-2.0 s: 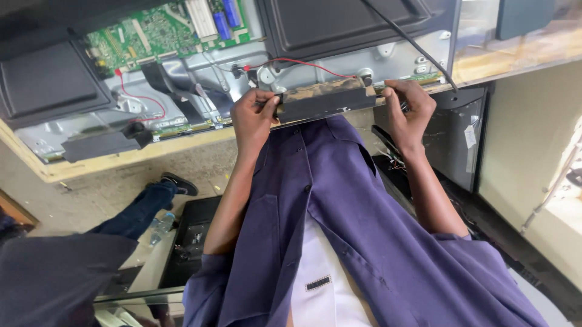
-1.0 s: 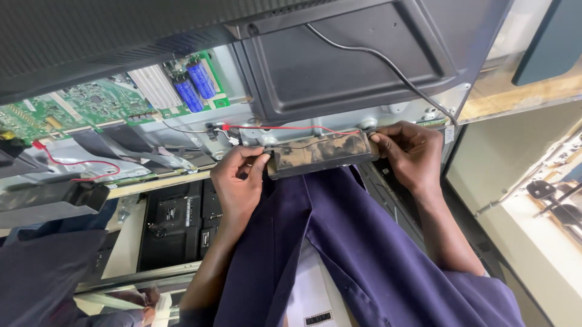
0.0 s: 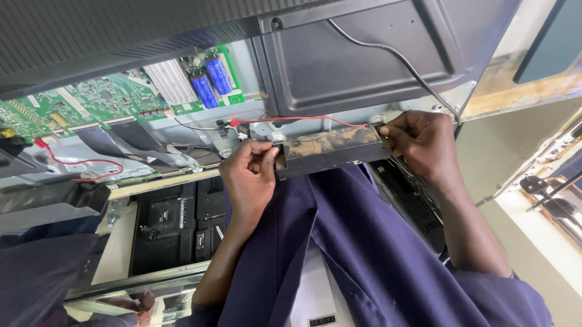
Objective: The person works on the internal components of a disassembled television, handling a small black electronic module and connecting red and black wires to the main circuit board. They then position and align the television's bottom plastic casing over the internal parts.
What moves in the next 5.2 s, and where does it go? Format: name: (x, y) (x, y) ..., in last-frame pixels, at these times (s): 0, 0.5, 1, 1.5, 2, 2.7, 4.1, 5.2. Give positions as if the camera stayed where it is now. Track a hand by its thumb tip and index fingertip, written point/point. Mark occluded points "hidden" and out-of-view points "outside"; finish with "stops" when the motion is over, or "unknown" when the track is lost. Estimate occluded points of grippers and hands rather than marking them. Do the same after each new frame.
black rectangular speaker module: (330, 150) (331, 152) (333, 154) (334, 150) (334, 151) (337, 151) (296, 160) (273, 162)
left hand: (275, 147)/(272, 145) (277, 148)/(273, 147) (275, 141)/(272, 137) (277, 142)/(272, 139) (277, 142)/(271, 139) (277, 143)/(271, 141) (253, 167)/(250, 158) (220, 186)/(221, 181)
right hand: (384, 129)/(383, 132) (383, 130)/(379, 130) (381, 132)/(383, 142) (384, 129)/(385, 138) (379, 121)/(381, 132) (379, 120)/(384, 131) (272, 177)/(271, 146) (259, 159)/(258, 149)

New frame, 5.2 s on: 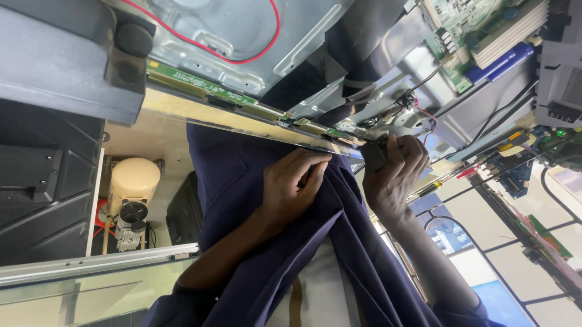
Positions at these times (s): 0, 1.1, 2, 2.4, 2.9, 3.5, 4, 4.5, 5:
black rectangular speaker module: (380, 154) (387, 164) (398, 170) stops
red and black wire with red plug: (427, 115) (427, 115) (427, 115) (418, 123) (431, 151) (419, 139) (415, 133) (412, 131) (410, 128)
left hand: (327, 159)/(334, 154) (344, 192)/(352, 188) (393, 168)/(410, 158) (398, 136)/(393, 131) (393, 139)/(409, 138) (427, 152)/(429, 150) (423, 147)/(428, 144) (420, 143)/(426, 141) (423, 145)/(426, 147)
right hand: (367, 144)/(392, 136) (376, 165)/(405, 150) (450, 183)/(466, 169) (471, 154)/(463, 159) (465, 188)/(466, 186) (448, 166)/(445, 160) (439, 154)/(439, 149) (431, 151)/(429, 148) (427, 139)/(416, 145)

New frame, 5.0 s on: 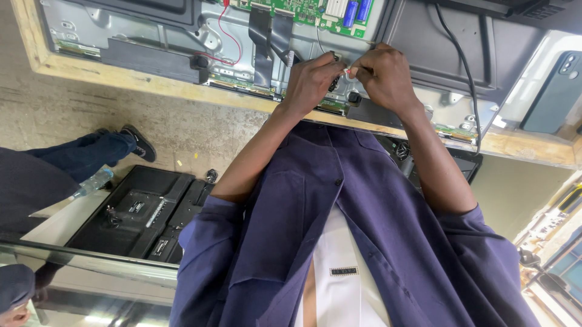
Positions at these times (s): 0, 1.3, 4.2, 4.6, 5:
long ribbed black plastic casing: hidden outside hidden (355, 38) (363, 15)
red and black wire with red plug: (353, 72) (383, 80) stops
left hand: (340, 67)/(344, 69) (327, 94)/(332, 77) (228, 114)/(227, 99) (229, 90)/(236, 53) (243, 87)/(244, 56)
right hand: (358, 70)/(351, 76) (372, 73)/(371, 64) unknown

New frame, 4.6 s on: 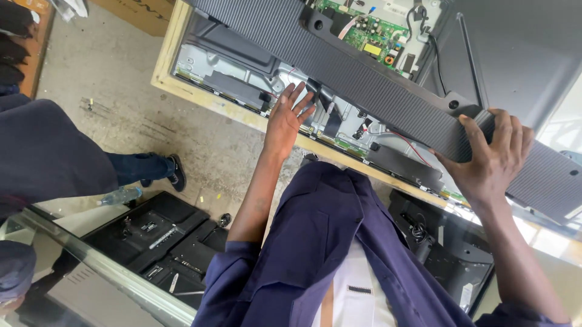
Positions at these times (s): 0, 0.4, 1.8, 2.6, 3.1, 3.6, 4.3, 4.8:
long ribbed black plastic casing: (377, 86) (386, 78) (341, 152) (336, 179) (334, 179) (310, 163) (261, 131) (290, 139)
thin pale cable with white plug: hidden hidden (333, 128) (333, 128) (333, 128) (333, 128) (316, 103) (319, 108)
left hand: (284, 101)/(294, 84) (294, 103)/(300, 87) (253, 132)/(280, 102) (258, 154)/(283, 131) (256, 154)/(282, 131) (246, 143)/(276, 122) (221, 113)/(262, 99) (233, 119)/(270, 101)
right hand: (427, 145)/(466, 120) (435, 134)/(473, 101) (416, 207)/(441, 189) (396, 224)/(432, 208) (422, 180)/(436, 166) (302, 91)/(290, 65) (261, 70)/(242, 50) (271, 70)/(253, 65)

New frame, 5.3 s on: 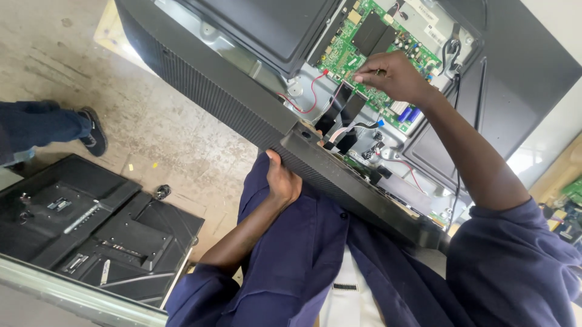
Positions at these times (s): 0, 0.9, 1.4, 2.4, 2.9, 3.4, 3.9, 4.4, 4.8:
long ribbed black plastic casing: (335, 180) (338, 179) (337, 176) (339, 174) (337, 172) (338, 171) (339, 171) (339, 175) (336, 163)
left hand: (269, 152)/(299, 132) (269, 150)/(293, 133) (270, 146)/(292, 129) (272, 143)/(294, 128) (271, 142)/(290, 125) (271, 142)/(289, 124) (271, 143)/(292, 127) (271, 144)/(287, 128) (264, 143)/(280, 128)
right hand: (355, 79)/(354, 81) (349, 75)/(348, 76) (342, 71)/(341, 70) (340, 70)/(342, 71) (343, 68)/(343, 73) (345, 71)/(342, 75) (354, 75)/(346, 68) (366, 148)/(355, 130) (384, 212)/(412, 163)

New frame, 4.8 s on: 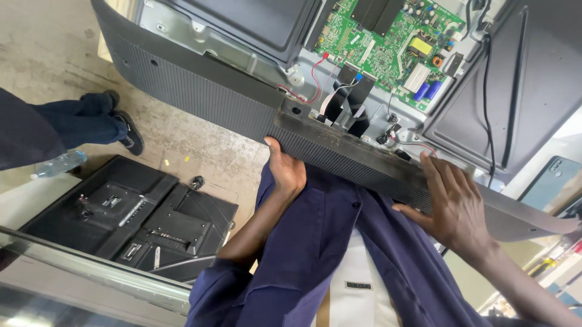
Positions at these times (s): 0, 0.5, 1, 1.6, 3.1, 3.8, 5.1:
long ribbed black plastic casing: (341, 156) (347, 158) (347, 159) (367, 153) (348, 150) stops
ribbon cable with blue plug: (336, 90) (336, 90) (336, 90) (336, 90) (333, 66) stops
left hand: (267, 141)/(284, 122) (272, 140)/(285, 121) (270, 138)/(283, 126) (343, 103)/(343, 98) (336, 74)/(333, 63) (335, 72)/(333, 64) (331, 70)/(334, 66)
right hand: (394, 207)/(423, 152) (403, 197)/(427, 170) (399, 197)/(418, 181) (397, 189)/(427, 173) (391, 195)/(414, 169) (394, 193)/(416, 168) (396, 191)/(417, 166)

